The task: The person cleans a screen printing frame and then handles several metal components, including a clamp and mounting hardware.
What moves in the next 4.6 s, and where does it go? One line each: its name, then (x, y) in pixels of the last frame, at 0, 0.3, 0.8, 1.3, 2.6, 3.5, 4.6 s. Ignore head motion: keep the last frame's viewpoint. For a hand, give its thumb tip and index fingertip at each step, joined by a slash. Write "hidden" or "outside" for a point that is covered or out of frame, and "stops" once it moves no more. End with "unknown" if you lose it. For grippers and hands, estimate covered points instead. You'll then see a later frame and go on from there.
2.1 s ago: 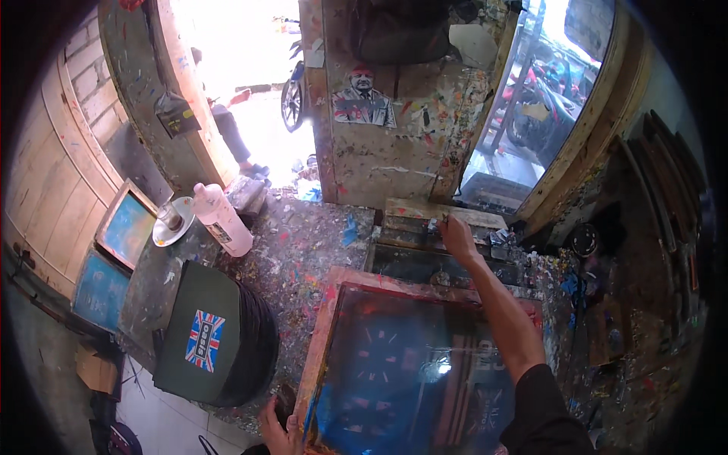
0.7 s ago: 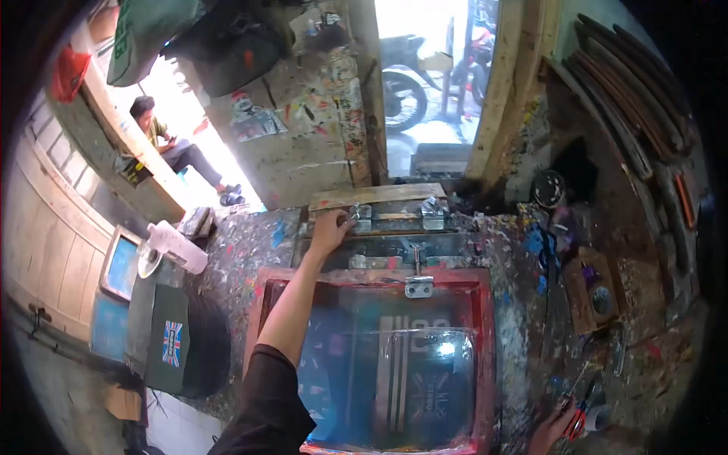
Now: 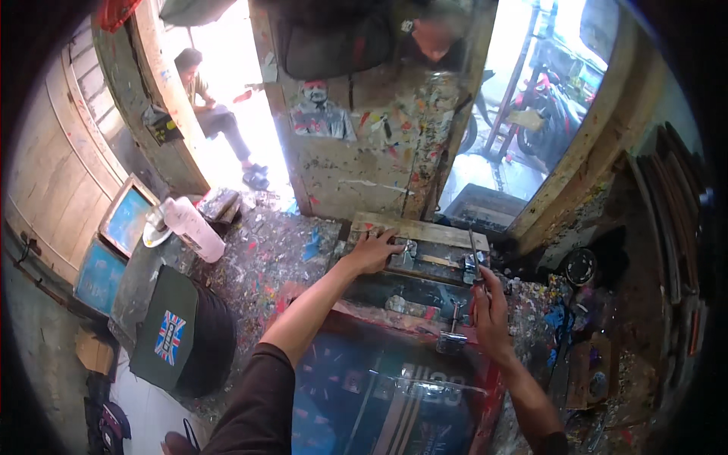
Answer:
red-handled screwdriver: (477, 266) (439, 236) (435, 252) (425, 235) (433, 237) (429, 228) (410, 221)
left hand: (382, 257)/(401, 248) (384, 248)/(396, 235) (314, 234)/(312, 226) (319, 234)/(314, 237) (324, 238)/(317, 237) (322, 239)/(316, 237) (416, 239)/(422, 230)
right hand: (478, 289)/(477, 270) (445, 253)/(443, 238) (448, 258)/(436, 248) (440, 232)/(431, 239) (448, 235)/(438, 231) (429, 228)/(445, 218) (419, 226)/(409, 216)

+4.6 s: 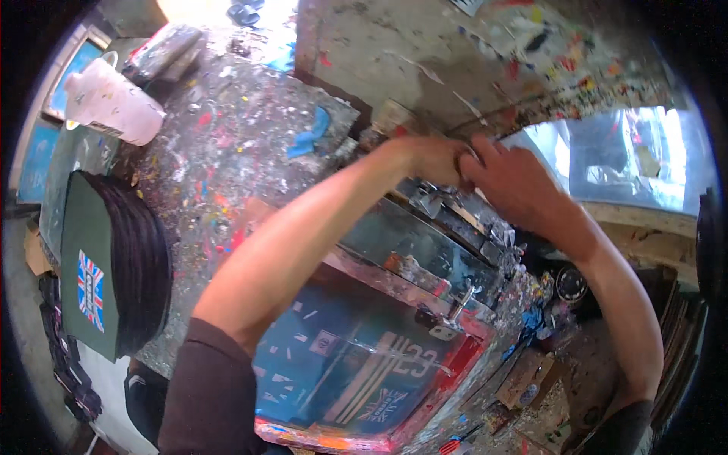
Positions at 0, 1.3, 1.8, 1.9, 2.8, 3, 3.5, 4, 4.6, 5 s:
red-handled screwdriver: (469, 165) (498, 171) (500, 173) (506, 168) (494, 191) (497, 192) (498, 213) (484, 301) (433, 381) (430, 394)
left hand: (464, 192)/(472, 179) (489, 192)/(500, 167) (485, 198)/(490, 170) (487, 186)/(498, 155) (482, 180)/(485, 169) (430, 176)/(449, 184) (438, 175)/(448, 177) (437, 177)/(436, 172) (420, 171)/(410, 162) (409, 158)/(401, 156)
right hand: (481, 185)/(476, 164) (521, 181)/(519, 165) (530, 201)/(517, 174) (520, 181)/(519, 165) (521, 184)/(523, 175) (516, 191)/(519, 163) (501, 232)/(502, 218) (487, 312)/(487, 293) (427, 393)/(432, 380) (422, 404)/(432, 393)

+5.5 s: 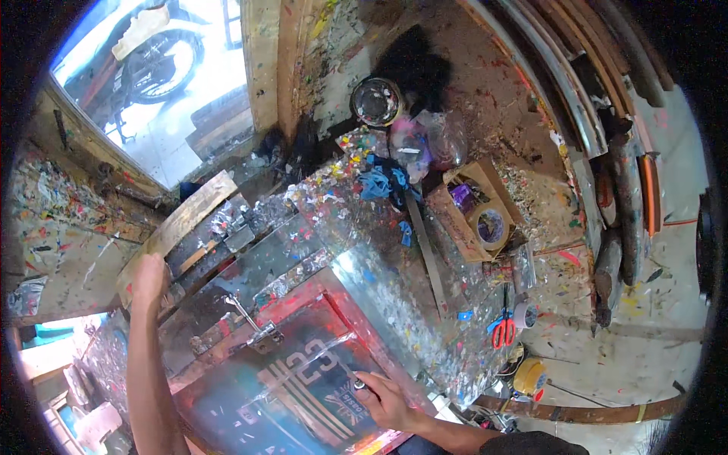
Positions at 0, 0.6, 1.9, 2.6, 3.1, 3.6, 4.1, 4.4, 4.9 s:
red-handled screwdriver: (353, 379) (376, 364) (196, 275) (163, 261) (158, 257) (151, 264) (140, 283) (151, 245) (132, 245)
left hand: (158, 266)/(157, 270) (164, 265)/(164, 267) (131, 375)/(127, 373) (132, 373)/(125, 373) (135, 370)/(123, 370) (135, 370)/(122, 368) (154, 283)/(152, 262) (164, 253)/(156, 237) (151, 260)/(138, 239)
right hand: (357, 394)/(355, 373) (381, 373)/(379, 358) (218, 293)/(202, 272) (163, 258)/(167, 257) (160, 261)/(167, 255) (147, 280)/(162, 249) (137, 285)/(128, 291) (153, 241)/(144, 235) (135, 248)/(122, 227)

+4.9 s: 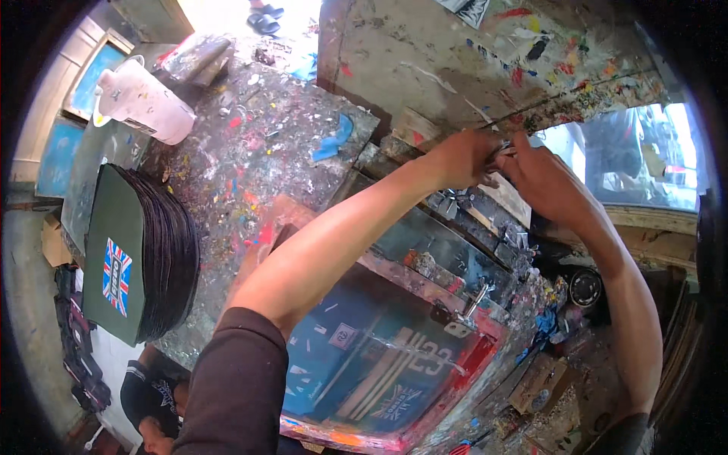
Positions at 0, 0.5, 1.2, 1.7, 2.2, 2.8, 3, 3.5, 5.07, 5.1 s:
red-handled screwdriver: (498, 157) (499, 164) (495, 165) (498, 168) (506, 165) (485, 185) (481, 187) (534, 274) (452, 365) (452, 366)
left hand: (486, 182)/(496, 158) (500, 194)/(504, 173) (496, 188)/(501, 167) (486, 185)/(491, 170) (491, 180)/(493, 155) (473, 188)/(473, 177) (448, 175)/(456, 166) (443, 180)/(437, 175) stops
right hand: (515, 175)/(518, 146) (504, 167)/(506, 147) (507, 166)/(508, 146) (507, 168)/(508, 148) (508, 167)/(511, 146) (495, 195)/(497, 185) (492, 195)/(489, 189) (539, 277)/(535, 267) (463, 359)/(458, 349) (463, 360)/(458, 350)

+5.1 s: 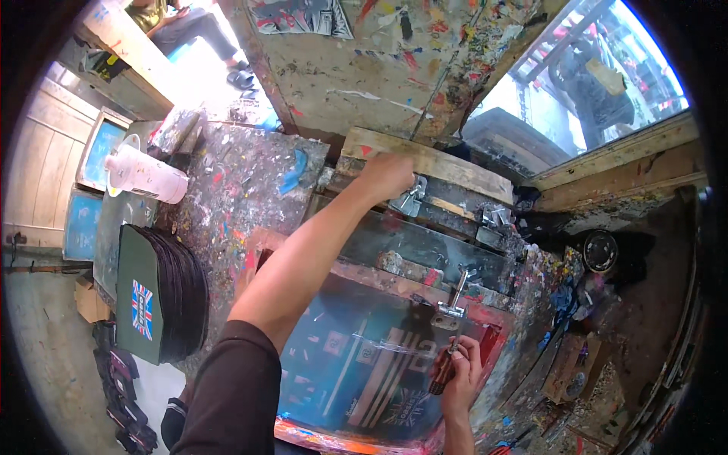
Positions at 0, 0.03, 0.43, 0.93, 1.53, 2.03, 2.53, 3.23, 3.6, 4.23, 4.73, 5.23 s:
red-handled screwdriver: (447, 359) (447, 360) (447, 361) (458, 374) (520, 373) (512, 372) (512, 370) hidden hidden hidden hidden hidden
metal hinge clamp: (411, 197) (411, 197) (411, 197) (411, 197) (414, 193) (338, 190) (293, 174) (304, 282) outside hidden hidden hidden
left hand: (411, 178)/(401, 177) (410, 177)/(402, 176) (410, 177)/(403, 177) (349, 148)/(337, 141) (416, 203)/(410, 181) (333, 182)/(333, 183) (274, 176)/(282, 170) (275, 275)/(302, 264) outside unknown
right hand: (458, 351)/(452, 342) (458, 352)/(451, 343) (456, 354)/(450, 345) (470, 366)/(466, 356) (518, 375)/(523, 373) (509, 376)/(514, 375) (509, 377)/(516, 373) (505, 369)/(520, 366) outside/(326, 442) unknown

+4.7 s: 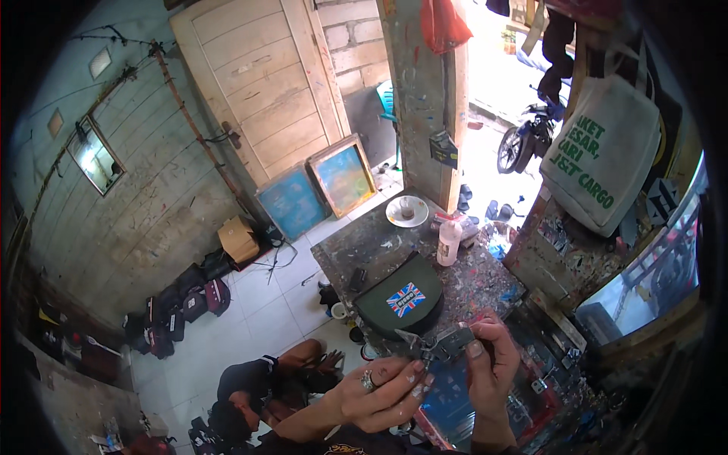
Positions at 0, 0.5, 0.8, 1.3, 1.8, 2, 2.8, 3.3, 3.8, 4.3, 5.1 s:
metal hinge clamp: (437, 345) (447, 345) (444, 345) (445, 346) (423, 338) (374, 375) (307, 341) (319, 331) (360, 331) (397, 334) (427, 339)
left hand: (413, 378)/(416, 381) (418, 387)/(415, 393) (419, 389)/(414, 394) (425, 383)/(425, 389) (409, 376)/(413, 361) (369, 386)/(366, 379) (294, 340)/(292, 338) (305, 323)/(311, 307) (321, 337)/(343, 320) (346, 334)/(372, 319) (374, 331)/(403, 311)
right hand: (469, 344)/(470, 335) (476, 336)/(470, 327) (470, 333)/(465, 324) (480, 333)/(474, 325) (447, 333)/(441, 331) (390, 364)/(388, 366) (325, 331)/(327, 322) (325, 350)/(319, 338) (384, 346)/(384, 332) (411, 344)/(412, 331) (443, 350)/(446, 342)

